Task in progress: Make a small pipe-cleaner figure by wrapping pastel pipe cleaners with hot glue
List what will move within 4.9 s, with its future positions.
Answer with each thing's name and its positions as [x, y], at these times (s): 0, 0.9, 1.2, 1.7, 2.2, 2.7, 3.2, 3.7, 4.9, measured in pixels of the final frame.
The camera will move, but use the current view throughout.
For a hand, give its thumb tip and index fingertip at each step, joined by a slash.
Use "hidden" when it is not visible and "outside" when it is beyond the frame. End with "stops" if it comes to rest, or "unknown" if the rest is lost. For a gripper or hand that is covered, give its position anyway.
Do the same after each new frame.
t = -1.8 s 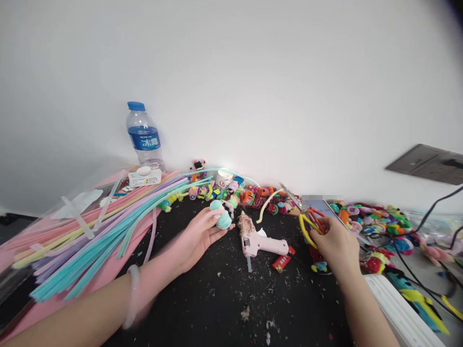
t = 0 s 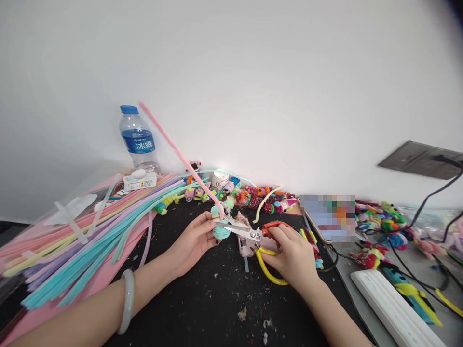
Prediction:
mint green pipe-cleaner figure: [220, 224] [222, 226] [222, 225] [223, 224] [222, 224] [223, 225] [223, 225] [224, 222] [238, 243]
long pink pipe cleaner: [182, 158] [203, 155] [202, 154] [226, 154] [217, 152] [217, 151] [227, 163] [214, 197] [214, 197]
scissors with yellow and red handles: [261, 240] [262, 239] [262, 238] [262, 238] [260, 238] [259, 240] [258, 242] [279, 223] [284, 217]
left hand: [220, 220]/[220, 216] [222, 224]/[224, 222] [220, 224]/[222, 220] [222, 224]/[225, 220] [221, 224]/[223, 220] [222, 224]/[224, 222] [222, 224]/[224, 221] [223, 223]/[225, 218] [236, 245]/[241, 235]
right hand: [265, 244]/[265, 234] [268, 241]/[267, 233] [267, 243]/[266, 235] [267, 243]/[267, 234] [262, 245]/[266, 234] [261, 245]/[265, 238] [262, 247]/[268, 249] [281, 228]/[284, 224] [291, 222]/[287, 212]

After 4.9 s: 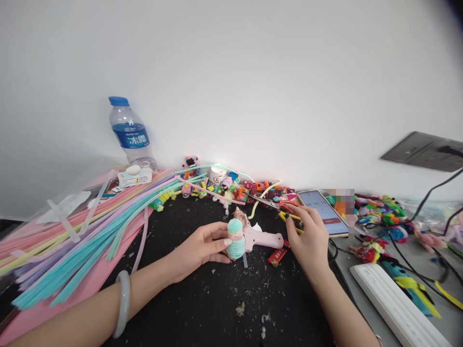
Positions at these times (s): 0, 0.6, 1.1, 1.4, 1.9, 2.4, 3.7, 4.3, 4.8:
mint green pipe-cleaner figure: [236, 239] [239, 247] [237, 248] [235, 249] [235, 245] [236, 249] [238, 245] [237, 248] [239, 244]
left hand: [233, 242]/[238, 231] [237, 252]/[243, 241] [235, 248]/[239, 245] [236, 250]/[233, 245] [236, 246]/[236, 242] [240, 251]/[231, 249] [240, 250]/[236, 243] [238, 251]/[234, 247] [238, 247]/[244, 238]
right hand: [290, 218]/[286, 207] [247, 248]/[241, 233] [243, 247]/[238, 236] [241, 249]/[238, 239] [242, 250]/[237, 234] [239, 253]/[237, 239] [245, 247]/[238, 237] [241, 249]/[236, 237] [240, 250]/[238, 230]

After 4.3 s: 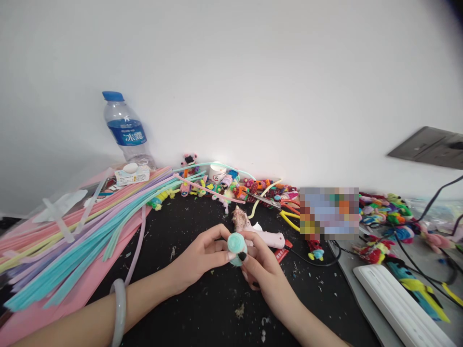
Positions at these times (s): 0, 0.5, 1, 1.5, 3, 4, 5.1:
mint green pipe-cleaner figure: [237, 249] [238, 244] [240, 241] [238, 245] [227, 247] [227, 247] [228, 251]
left hand: [237, 252]/[233, 248] [237, 248]/[243, 239] [231, 237]/[238, 230] [234, 242]/[242, 248] [223, 239]/[243, 250] [224, 239]/[234, 258] [226, 243]/[235, 260]
right hand: [240, 251]/[235, 237] [239, 252]/[238, 230] [238, 251]/[236, 234] [234, 259]/[237, 250] [236, 270]/[233, 250] [237, 268]/[229, 249] [224, 265]/[231, 232]

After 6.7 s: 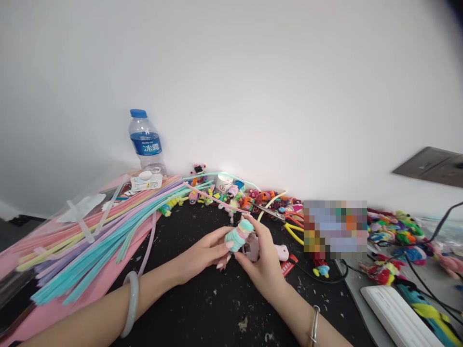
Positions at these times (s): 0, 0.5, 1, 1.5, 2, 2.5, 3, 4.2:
mint green pipe-cleaner figure: [238, 235] [233, 230] [232, 227] [238, 241] [235, 251] [234, 251] [223, 220] [222, 229]
left hand: [235, 241]/[243, 235] [232, 242]/[229, 230] [230, 235]/[231, 228] [230, 236]/[237, 252] [240, 256]/[250, 251] [240, 252]/[250, 245] [220, 219]/[226, 223] [224, 242]/[225, 213]
right hand: [239, 249]/[247, 218] [243, 249]/[249, 219] [246, 248]/[250, 219] [237, 256]/[246, 221] [230, 265]/[235, 231] [227, 266]/[234, 231] [239, 255]/[249, 223] [254, 250]/[249, 228]

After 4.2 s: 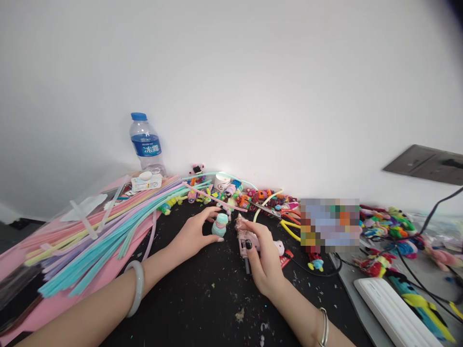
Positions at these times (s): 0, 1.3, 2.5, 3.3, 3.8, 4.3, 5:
left hand: [222, 238]/[223, 210] [224, 231]/[228, 215] [221, 230]/[232, 216] [210, 218]/[218, 208] [173, 201]/[176, 190] [199, 206]/[207, 195] [201, 204]/[202, 201]
right hand: [250, 244]/[245, 223] [248, 248]/[243, 228] [237, 261]/[241, 280] [238, 260]/[242, 278] [239, 257]/[244, 275] [236, 257]/[241, 276] [234, 258]/[239, 276]

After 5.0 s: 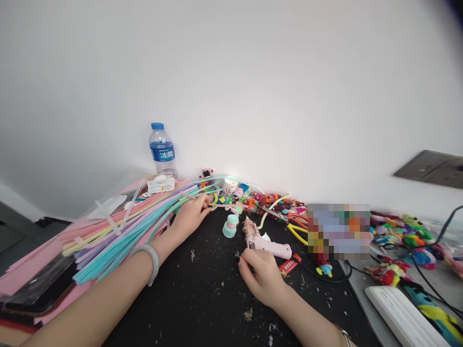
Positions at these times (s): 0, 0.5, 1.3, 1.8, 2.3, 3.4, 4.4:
long pink pipe cleaner: [224, 205] [207, 198] [266, 264] [286, 293] [285, 290] [324, 283] [320, 267]
left hand: [211, 207]/[211, 203] [218, 226]/[222, 205] [228, 223]/[229, 225] [234, 227]/[231, 216] [237, 237]/[232, 247] [242, 259]/[242, 257] [237, 254]/[241, 252]
right hand: [243, 258]/[247, 275] [238, 263]/[232, 244] [254, 254]/[252, 270] [248, 259]/[255, 275] [249, 258]/[253, 274] [255, 253]/[258, 274] [256, 252]/[259, 275]

